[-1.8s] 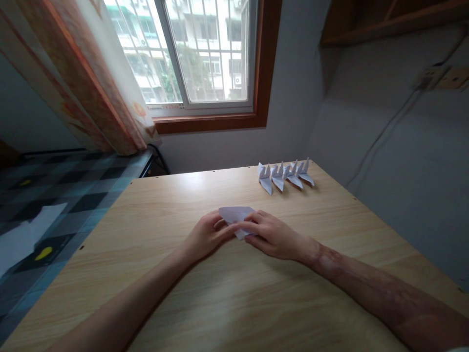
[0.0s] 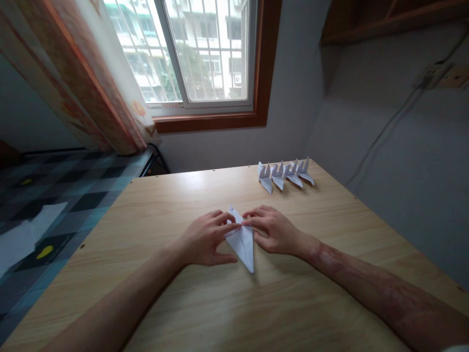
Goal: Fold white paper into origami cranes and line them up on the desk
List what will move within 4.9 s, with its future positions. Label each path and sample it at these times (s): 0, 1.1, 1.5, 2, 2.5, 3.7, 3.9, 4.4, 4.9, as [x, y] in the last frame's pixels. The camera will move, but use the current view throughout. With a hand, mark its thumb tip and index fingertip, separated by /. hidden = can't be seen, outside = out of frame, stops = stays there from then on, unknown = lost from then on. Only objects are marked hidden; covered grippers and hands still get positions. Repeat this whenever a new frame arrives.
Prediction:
white folded origami paper: [241, 239] [240, 220] [241, 229] [241, 227] [241, 222] [244, 224] stops
left hand: [236, 258]/[244, 231] [233, 216]/[231, 226] [233, 220]/[227, 220] [235, 225]/[232, 227] [235, 225]/[234, 221] [232, 228]/[241, 226] [235, 231]/[241, 225] stops
right hand: [254, 234]/[240, 227] [252, 224]/[254, 234] [257, 222]/[254, 216] [252, 228]/[249, 228] [254, 224]/[248, 214] [253, 220]/[256, 206] [253, 218]/[257, 208] [259, 210]/[258, 211] [257, 210]/[256, 212]

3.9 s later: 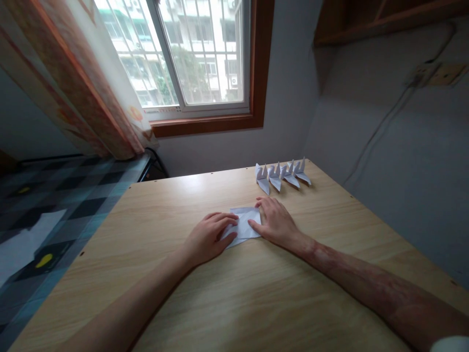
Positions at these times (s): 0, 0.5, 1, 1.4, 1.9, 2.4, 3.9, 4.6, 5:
white folded origami paper: [244, 224] [245, 225] [246, 224] [246, 225] [247, 226] [237, 221] [235, 221] [228, 223] [235, 217]
left hand: [235, 233]/[239, 227] [235, 234]/[240, 229] [234, 235]/[240, 229] [235, 237]/[240, 230] [233, 230]/[238, 233] [230, 225]/[234, 228] [236, 235]/[237, 228] [222, 218]/[224, 219] [232, 228]/[228, 214]
right hand: [251, 220]/[255, 209] [258, 211]/[257, 212] [256, 211]/[255, 213] [256, 210]/[256, 213] [250, 220]/[255, 223] [248, 244]/[237, 230] [247, 264]/[230, 239] [246, 246]/[232, 236] [248, 233]/[240, 230]

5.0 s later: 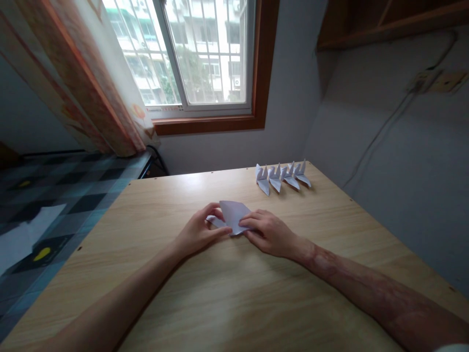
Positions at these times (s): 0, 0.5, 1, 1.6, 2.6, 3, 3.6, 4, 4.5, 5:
white folded origami paper: [233, 217] [234, 221] [238, 227] [232, 224] [239, 237] [238, 237] [237, 237] [240, 238] [239, 238] [241, 232]
left hand: [230, 227]/[227, 213] [231, 227]/[232, 226] [232, 229]/[232, 231] [228, 224]/[229, 224] [234, 233]/[236, 229] [230, 244]/[238, 234] [228, 234]/[233, 231] [235, 243]/[235, 233] [232, 238]/[232, 227] [233, 240]/[234, 229]
right hand: [246, 233]/[238, 230] [249, 229]/[243, 224] [251, 227]/[243, 209] [248, 230]/[234, 224] [246, 238]/[239, 237] [253, 241]/[240, 237] [249, 237]/[241, 235] [248, 227]/[247, 210] [247, 238]/[236, 228] [251, 224]/[246, 216]

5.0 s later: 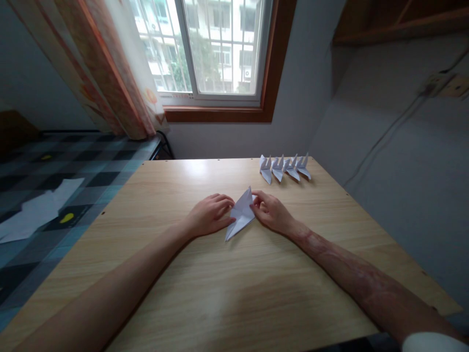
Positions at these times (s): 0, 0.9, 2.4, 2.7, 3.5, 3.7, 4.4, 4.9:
left hand: [235, 219]/[236, 210] [233, 218]/[236, 212] [231, 211]/[232, 214] [228, 200]/[224, 209] [230, 207]/[232, 203] [230, 205]/[231, 207] [236, 223]/[236, 217] [232, 212]/[236, 212]
right hand: [252, 207]/[247, 200] [246, 223]/[242, 222] [245, 219]/[245, 206] [252, 203]/[251, 197] [251, 206]/[250, 203] [251, 208]/[249, 205] [245, 218]/[246, 220] [249, 210]/[244, 212]

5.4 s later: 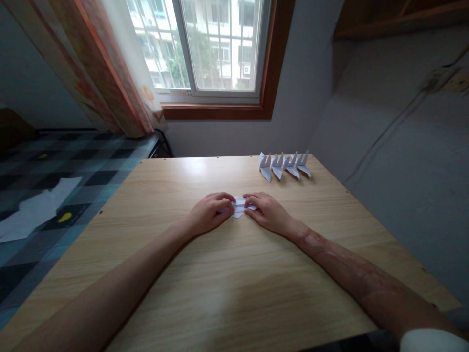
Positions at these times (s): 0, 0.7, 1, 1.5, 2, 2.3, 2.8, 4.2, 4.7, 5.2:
left hand: [233, 211]/[234, 214] [231, 208]/[229, 203] [231, 208]/[235, 199] [230, 207]/[236, 202] [233, 215]/[236, 210] [233, 213]/[238, 211] [232, 215]/[237, 214] [230, 208]/[234, 209] [231, 205]/[231, 209] [232, 209]/[234, 201]
right hand: [246, 211]/[245, 210] [248, 210]/[244, 197] [248, 210]/[240, 202] [249, 210]/[239, 200] [247, 209]/[244, 211] [248, 208]/[243, 209] [242, 220]/[239, 213] [244, 215]/[242, 210] [249, 207]/[244, 198] [246, 214]/[243, 212]

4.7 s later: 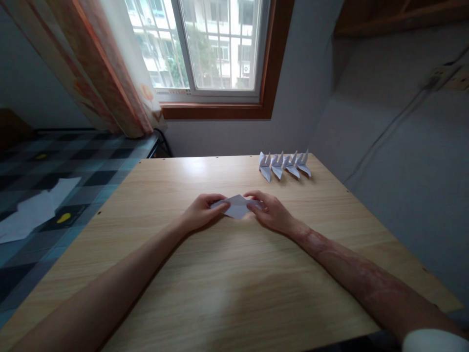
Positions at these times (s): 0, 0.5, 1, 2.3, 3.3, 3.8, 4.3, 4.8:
left hand: [231, 205]/[231, 209] [232, 209]/[234, 201] [232, 204]/[232, 203] [229, 209]/[235, 205] [236, 227]/[245, 214] [232, 213]/[239, 212] [235, 215]/[238, 217] [234, 212]/[237, 213]
right hand: [249, 206]/[244, 198] [246, 214]/[242, 212] [245, 214]/[240, 206] [241, 221]/[243, 210] [252, 207]/[245, 204] [244, 217]/[246, 215] [244, 213]/[249, 215] [249, 209]/[245, 202]

